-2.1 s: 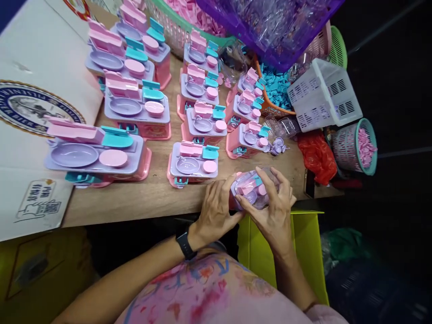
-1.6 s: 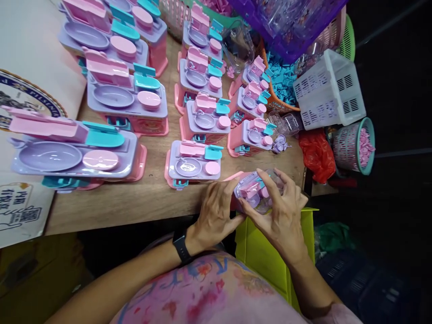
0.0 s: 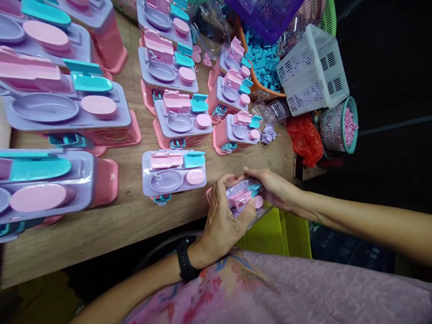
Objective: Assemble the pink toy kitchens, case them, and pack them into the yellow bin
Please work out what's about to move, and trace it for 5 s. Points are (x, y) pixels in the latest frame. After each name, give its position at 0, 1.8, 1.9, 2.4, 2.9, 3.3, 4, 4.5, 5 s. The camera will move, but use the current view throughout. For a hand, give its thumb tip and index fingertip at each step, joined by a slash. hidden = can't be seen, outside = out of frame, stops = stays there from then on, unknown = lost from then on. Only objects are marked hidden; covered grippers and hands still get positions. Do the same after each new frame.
pink toy kitchen: (242, 198) (253, 193) (250, 187) (288, 155) (299, 154) stops
pink toy kitchen: (240, 131) (240, 131) (240, 131) (240, 131) (242, 133) (247, 161) (261, 193) (248, 188) (248, 190)
clear plastic cover: (250, 199) (260, 195) (258, 189) (297, 153) (308, 153) stops
clear plastic cover: (265, 112) (265, 112) (265, 112) (265, 112) (264, 111) (285, 145) (266, 188) (256, 186) (256, 190)
left hand: (252, 201)/(236, 179) (265, 185)/(247, 171) (260, 182)/(249, 170) (250, 170)/(251, 147) (241, 147)/(235, 115) (245, 175)/(243, 150) (283, 215)/(288, 183) (244, 202)/(236, 166) (241, 205)/(237, 171)
right hand: (242, 169)/(238, 180) (253, 202)/(261, 180) (255, 204)/(266, 183) (296, 160)/(308, 145) (267, 117)/(261, 116) (319, 157)/(305, 152) (265, 220)/(280, 181) (263, 204)/(261, 174) (268, 200)/(259, 172)

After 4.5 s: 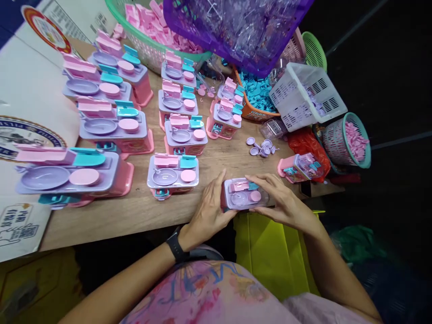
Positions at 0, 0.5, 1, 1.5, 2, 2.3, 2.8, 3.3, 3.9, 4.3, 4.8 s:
pink toy kitchen: (242, 194) (240, 194) (240, 194) (242, 196) (242, 196) (241, 195) (239, 196) (242, 194) (287, 170) stops
pink toy kitchen: (173, 175) (173, 175) (173, 175) (173, 175) (173, 175) (173, 175) (173, 175) (173, 175) (173, 175) (174, 177) (200, 186)
clear plastic cover: (249, 193) (246, 192) (247, 192) (248, 195) (247, 194) (246, 194) (244, 195) (247, 193) (296, 166) (291, 168) (291, 168)
left hand: (236, 207)/(225, 170) (233, 209)/(225, 174) (244, 188)/(234, 172) (244, 190)/(233, 179) (243, 191)/(234, 181) (242, 191)/(235, 181) (241, 184)/(233, 180) (243, 179)/(229, 174) (231, 214)/(238, 200) (185, 188)/(151, 156) (201, 197)/(187, 172)
right hand: (252, 208)/(246, 177) (257, 204)/(244, 175) (255, 204)/(242, 175) (251, 168)/(238, 177) (246, 171)/(241, 178) (240, 172)/(241, 178) (242, 175)/(243, 179) (254, 163)/(242, 167) (296, 147)/(295, 139) (267, 127)/(273, 122) unknown

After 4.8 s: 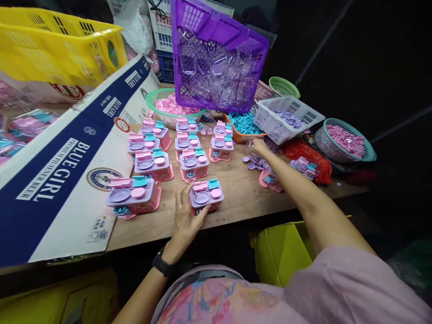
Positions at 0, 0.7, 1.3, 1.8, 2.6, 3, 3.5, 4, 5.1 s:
pink toy kitchen: (207, 195) (214, 197) (214, 198) (207, 207) (214, 199) stops
clear plastic cover: hidden (234, 169) (245, 154) (209, 207) (238, 186) (223, 200) stops
left hand: (207, 202)/(195, 183) (214, 206)/(203, 187) (216, 200)/(197, 177) (193, 188)/(200, 177) (216, 213)/(199, 182) (223, 215)/(199, 186) (222, 216)/(200, 189) stops

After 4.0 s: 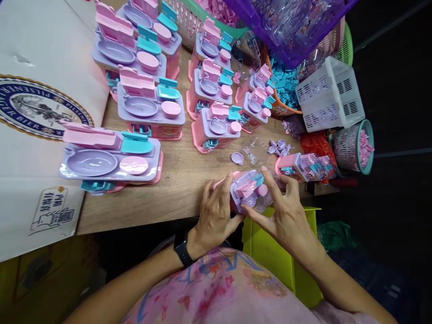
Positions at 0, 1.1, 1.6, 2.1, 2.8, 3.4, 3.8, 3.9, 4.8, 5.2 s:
pink toy kitchen: (248, 191) (244, 192) (240, 196) (243, 196) (241, 197) (232, 198) (252, 194) (272, 183) (285, 171) (285, 171)
pink toy kitchen: (219, 127) (219, 127) (219, 127) (219, 127) (219, 127) (219, 127) (219, 127) (219, 127) (219, 127) (220, 152)
clear plastic cover: (255, 191) (253, 192) (248, 196) (249, 198) (247, 199) (235, 195) (257, 192) (278, 181) (291, 170) (291, 170)
clear plastic cover: (254, 151) (254, 151) (254, 151) (254, 151) (254, 151) (253, 152) (295, 171) (312, 177) (239, 187) (237, 188)
left hand: (244, 207)/(233, 174) (242, 208)/(233, 175) (248, 198)/(235, 177) (248, 200)/(236, 181) (246, 197)/(233, 187) (239, 191)/(221, 179) (263, 184)/(251, 180) (285, 172)/(276, 172) (261, 134)/(271, 121) (239, 159)/(238, 132)
right hand: (246, 205)/(262, 167) (242, 206)/(251, 171) (243, 219)/(252, 177) unknown

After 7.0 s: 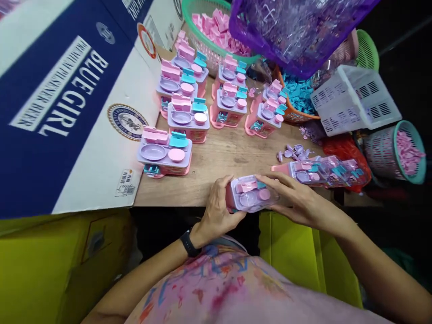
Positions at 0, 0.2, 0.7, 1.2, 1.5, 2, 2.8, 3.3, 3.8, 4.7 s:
pink toy kitchen: (248, 193) (248, 192) (248, 190) (246, 189) (248, 187) (248, 189) (247, 189) (248, 190) (275, 179) (283, 138)
pink toy kitchen: (266, 118) (266, 118) (266, 118) (266, 118) (266, 118) (266, 118) (266, 118) (266, 118) (266, 118) (238, 154)
clear plastic cover: (256, 193) (256, 194) (257, 193) (255, 191) (256, 191) (255, 193) (253, 191) (250, 189) (278, 175) (288, 133)
left hand: (243, 205)/(234, 176) (242, 205)/(235, 177) (241, 205)/(236, 176) (255, 189)/(239, 172) (254, 188)/(237, 174) (251, 186)/(241, 175) (247, 180)/(239, 178) (249, 173)/(237, 170) (275, 139)/(272, 128) (249, 163)/(247, 140)
right hand: (269, 203)/(256, 178) (269, 201)/(255, 175) (269, 199)/(252, 173) (265, 196)/(252, 170) (255, 154)/(242, 173) (252, 166)/(250, 174) (249, 170)/(249, 175) (261, 159)/(250, 162) (273, 188)/(285, 159) (282, 139)/(291, 120)

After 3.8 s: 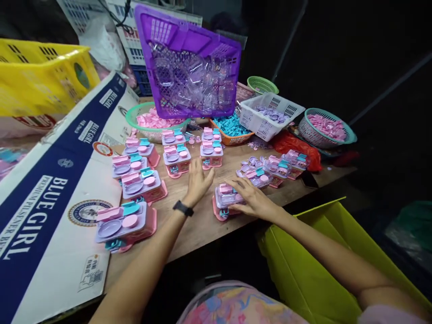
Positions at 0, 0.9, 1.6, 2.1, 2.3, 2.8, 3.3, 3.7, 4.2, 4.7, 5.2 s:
pink toy kitchen: (228, 200) (229, 162) (230, 158) stops
pink toy kitchen: (211, 153) (195, 193) (194, 211) (191, 212) (192, 216) (198, 213) (203, 224) (203, 223) (201, 224) (203, 222) (205, 222)
clear plastic cover: (229, 195) (230, 157) stops
clear plastic cover: hidden hidden (185, 128) (199, 195) (195, 215) (195, 211) (198, 220) stops
left hand: (212, 169)/(208, 163) (199, 197)/(189, 182) (194, 214)/(172, 197) (202, 221)/(177, 196) (197, 228)/(170, 209) (198, 230)/(171, 207) (198, 244)/(174, 214) (198, 245)/(175, 215) (197, 241)/(175, 210) (195, 219)/(187, 215) (193, 219)/(188, 214)
right hand: (229, 209)/(221, 182) (226, 164)/(224, 148) (196, 132)/(187, 124) (206, 198)/(198, 193) (205, 233)/(192, 195) (203, 223)/(188, 198) (212, 227)/(192, 207) (213, 224)/(191, 206) (213, 223)/(188, 208) (189, 193)/(194, 206) (197, 202)/(194, 208)

